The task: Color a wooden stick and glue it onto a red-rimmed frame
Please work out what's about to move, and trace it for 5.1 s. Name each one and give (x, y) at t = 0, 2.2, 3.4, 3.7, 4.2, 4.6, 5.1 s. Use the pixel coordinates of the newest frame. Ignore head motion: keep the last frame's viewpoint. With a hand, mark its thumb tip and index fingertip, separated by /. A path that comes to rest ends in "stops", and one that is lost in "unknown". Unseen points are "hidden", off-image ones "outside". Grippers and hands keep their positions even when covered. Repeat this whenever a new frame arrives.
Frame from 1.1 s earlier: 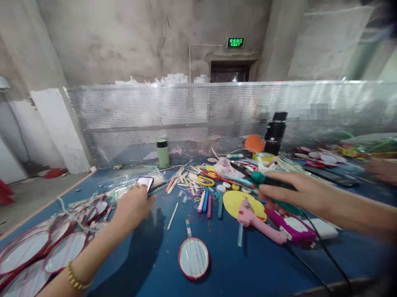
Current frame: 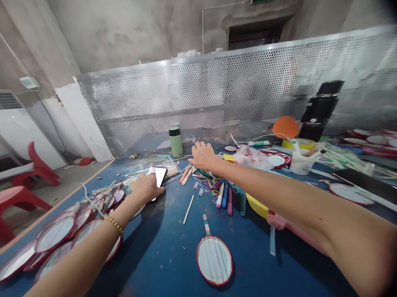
short cut piece of wooden stick: hidden (209, 188) (195, 192) (210, 154) hidden hidden hidden
left hand: (164, 187)/(152, 169) (176, 200)/(174, 187) (170, 222)/(180, 226) (185, 208)/(184, 210) (195, 189)/(198, 190) (192, 181)/(189, 174) (190, 173)/(187, 168)
right hand: (189, 159)/(194, 151) (212, 194)/(215, 197) (196, 192)/(197, 194) (208, 157)/(210, 162) (256, 197)/(253, 206) (244, 203)/(244, 213) (215, 206)/(217, 209)

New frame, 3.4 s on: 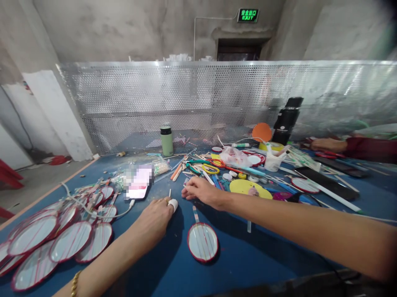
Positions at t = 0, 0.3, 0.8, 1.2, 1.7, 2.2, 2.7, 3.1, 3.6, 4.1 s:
short cut piece of wooden stick: (185, 186) (201, 151) hidden hidden hidden (222, 216) stops
orange craft stick: (176, 172) (176, 172) (176, 172) (182, 168) (180, 171) (176, 176) (181, 178) (177, 177) (172, 174) hidden
left hand: (162, 213)/(171, 217) (177, 200)/(176, 202) (185, 184)/(188, 185) (182, 177)/(180, 171) (181, 170)/(178, 165) (170, 184)/(173, 184) (175, 186)/(178, 185) (173, 185)/(175, 185) (167, 178)/(170, 180) (166, 152)/(164, 146)
right hand: (187, 185)/(188, 188) (200, 153)/(202, 157) (238, 182)/(235, 191) (228, 191)/(228, 200) (204, 197)/(206, 199) (188, 179)/(183, 180) (183, 168)/(187, 169) (178, 169)/(182, 170) (191, 185)/(192, 188) (199, 169)/(198, 170)

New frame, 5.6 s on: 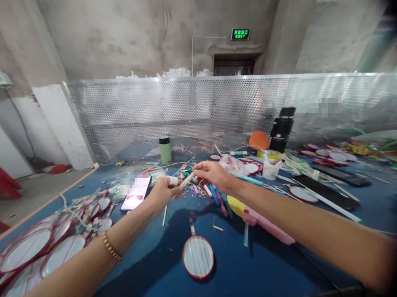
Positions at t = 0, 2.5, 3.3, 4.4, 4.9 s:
red-rimmed round frame with stick handle: (198, 257) (198, 257) (201, 256) (201, 250) (205, 242)
left hand: (186, 189)/(186, 188) (181, 245)/(181, 217) (197, 259)/(190, 217) (174, 253)/(169, 222) (166, 259)/(176, 244)

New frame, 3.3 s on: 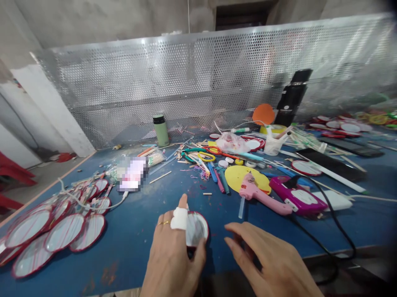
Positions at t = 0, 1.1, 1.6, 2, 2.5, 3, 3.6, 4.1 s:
red-rimmed round frame with stick handle: (196, 229) (196, 223) (199, 216) (201, 216) (201, 217) (204, 214) (195, 215) (185, 214)
left hand: (192, 231)/(184, 194) (169, 226)/(164, 199) (161, 231)/(172, 219) (178, 249)/(188, 253) (187, 246)/(196, 249) (185, 255)/(198, 263) (178, 223)/(183, 220) (175, 217)/(177, 231)
right hand: (233, 237)/(226, 232) (194, 232)/(194, 205) (197, 223)/(200, 199) (199, 221)/(201, 197) (200, 223)/(201, 199) (204, 220)/(206, 198) (195, 227)/(196, 197) (187, 232)/(194, 195)

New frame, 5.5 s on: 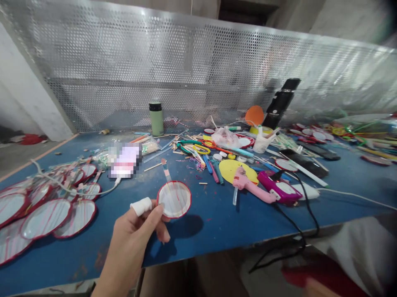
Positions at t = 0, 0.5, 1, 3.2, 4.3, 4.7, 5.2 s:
red-rimmed round frame with stick handle: (174, 200) (210, 224) (197, 224) (196, 215) stops
pink hot glue gun: (249, 185) (249, 185) (249, 185) (243, 184) (316, 168) (301, 172) (274, 176)
left hand: (164, 205)/(165, 211) (205, 218)/(207, 232) (203, 212)/(207, 228) unknown

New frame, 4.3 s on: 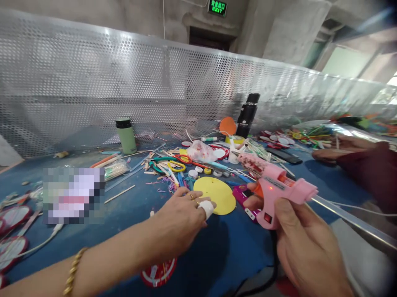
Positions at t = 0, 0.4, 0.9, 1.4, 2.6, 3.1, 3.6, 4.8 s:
pink hot glue gun: (276, 186) (265, 188) (238, 198) (181, 205) (176, 199) (199, 179) (200, 182) (174, 200)
short cut piece of wooden stick: (175, 208) (175, 208) (175, 208) (175, 208) (175, 208) hidden hidden (152, 224)
left hand: (206, 221)/(214, 214) (228, 236)/(227, 209) (163, 198)/(167, 191) (121, 210)/(131, 204) (122, 221)/(128, 228) unknown
right hand: (273, 202)/(254, 192) (266, 205)/(249, 197) (238, 201)/(228, 214) (184, 207)/(187, 226) (181, 200)/(188, 219) (202, 180)/(200, 197) (202, 183)/(199, 200) (179, 200)/(186, 219)

